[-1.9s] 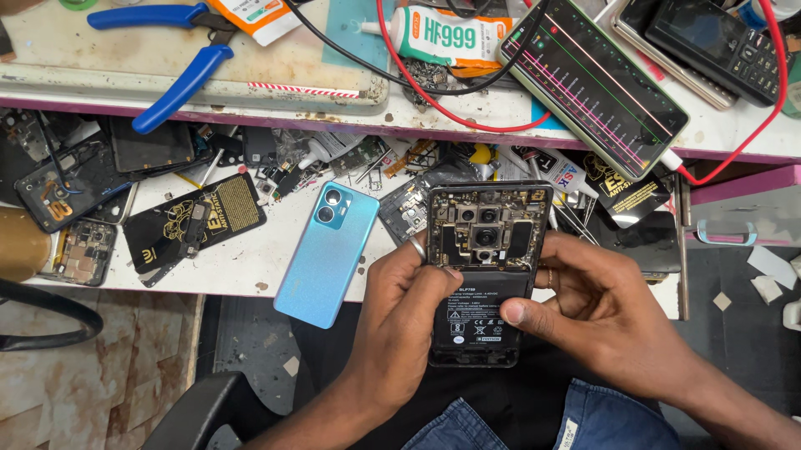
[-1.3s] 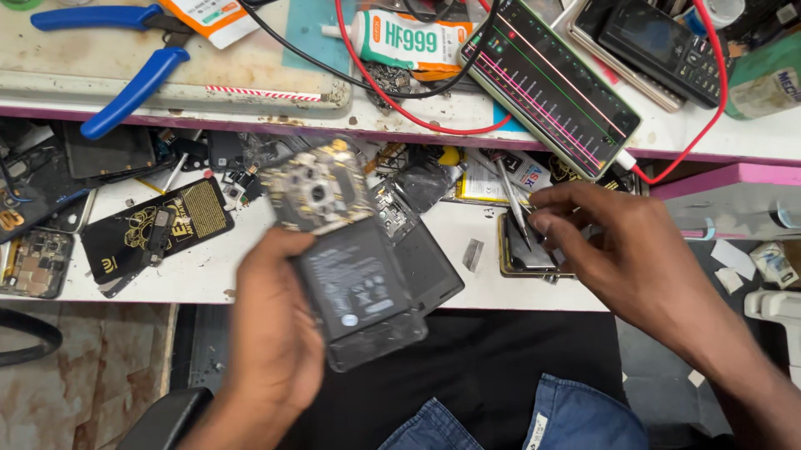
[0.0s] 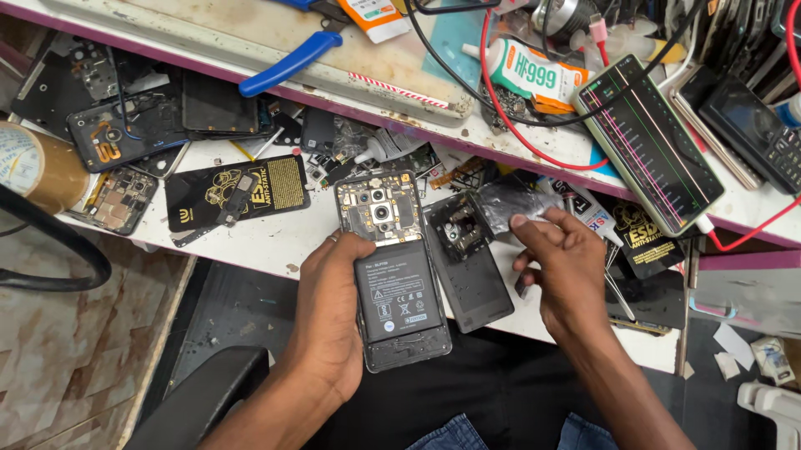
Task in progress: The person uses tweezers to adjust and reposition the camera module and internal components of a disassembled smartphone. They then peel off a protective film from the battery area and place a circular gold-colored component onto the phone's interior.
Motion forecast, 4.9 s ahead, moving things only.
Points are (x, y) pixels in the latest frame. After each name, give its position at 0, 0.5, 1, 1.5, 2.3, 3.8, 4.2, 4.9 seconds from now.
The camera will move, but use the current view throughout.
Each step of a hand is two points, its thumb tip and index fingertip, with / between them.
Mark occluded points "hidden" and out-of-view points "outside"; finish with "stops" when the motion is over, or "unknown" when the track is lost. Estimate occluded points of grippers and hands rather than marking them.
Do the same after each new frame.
disassembled black smartphone: (393, 271) (394, 272) (436, 304) (464, 321) (466, 320) (483, 380) (484, 383) (484, 373)
black inner cover with gold charging coil: (491, 215) (492, 228) (571, 229) (475, 295) (495, 297) (541, 348) (543, 348) (535, 342)
left hand: (363, 245)/(379, 241) (366, 248)/(382, 246) (387, 230)/(445, 252) (410, 250)/(453, 250) (445, 275)/(473, 276) (474, 300)/(505, 343) (483, 311)/(499, 342) (470, 317)/(475, 342)
right hand: (517, 223)/(530, 217) (536, 242)/(531, 242) (580, 271)/(584, 253) (500, 349)/(504, 317) (516, 350)/(506, 324) (531, 323)/(494, 316) (532, 324)/(495, 320) (533, 336)/(495, 327)

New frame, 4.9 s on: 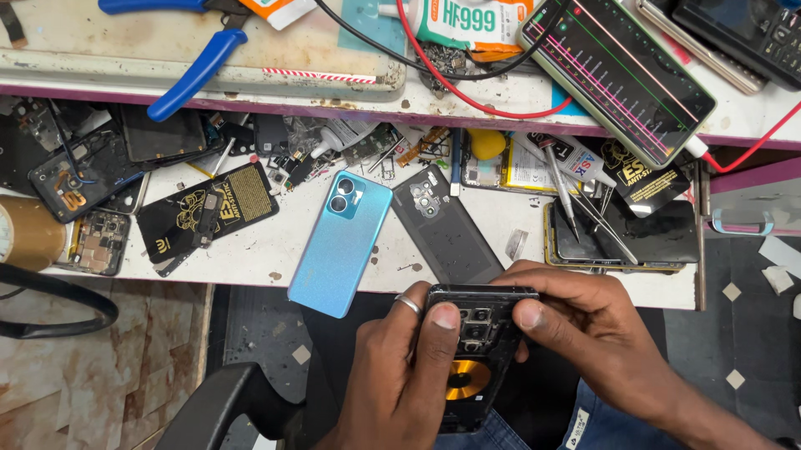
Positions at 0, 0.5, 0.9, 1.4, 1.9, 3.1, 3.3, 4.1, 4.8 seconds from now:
disassembled black smartphone: (473, 359) (465, 357) (468, 376) (482, 381) (483, 378) (500, 359) (501, 358) (505, 361) (481, 356)
black inner cover with gold charging coil: (471, 354) (466, 357) (469, 368) (482, 371) (484, 369) (499, 343) (500, 343) (505, 346) (483, 344)
left hand: (444, 306)/(461, 327) (446, 311)/(450, 341) (453, 309)/(464, 333) (457, 311)/(470, 337) (456, 317)/(464, 346) (462, 322)/(483, 296) (460, 331)/(479, 294) (470, 336)/(487, 301) (460, 321)/(470, 319)
right hand: (521, 311)/(484, 304) (513, 337)/(479, 311) (517, 323)/(482, 312) (528, 301)/(498, 308) (537, 307)/(499, 307) (551, 328)/(510, 277) (551, 331)/(520, 279) (546, 306)/(531, 290) (528, 316)/(521, 307)

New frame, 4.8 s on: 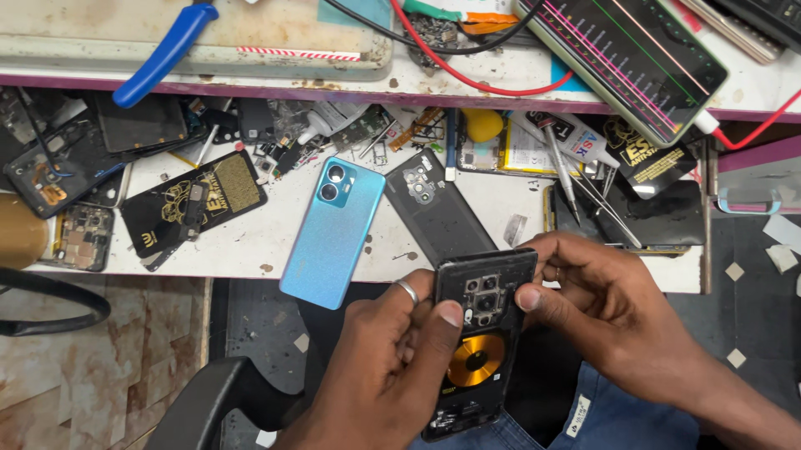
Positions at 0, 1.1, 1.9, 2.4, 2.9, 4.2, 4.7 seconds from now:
disassembled black smartphone: (478, 342) (472, 357) (493, 348) (477, 353) (470, 373) (467, 342) (472, 342)
black inner cover with gold charging coil: (481, 330) (473, 350) (494, 331) (478, 344) (473, 360) (469, 322) (475, 325)
left hand: (455, 307)/(466, 305) (443, 289)/(464, 325) (467, 308)/(486, 285) (446, 286)/(479, 296) (448, 290)/(449, 322) (446, 286)/(464, 283) (448, 287)/(472, 283)
right hand: (527, 300)/(520, 291) (525, 327)/(514, 302) (537, 278)/(510, 268) (534, 312)/(505, 282) (522, 315)/(497, 294) (523, 325)/(494, 242) (522, 326)/(506, 254)

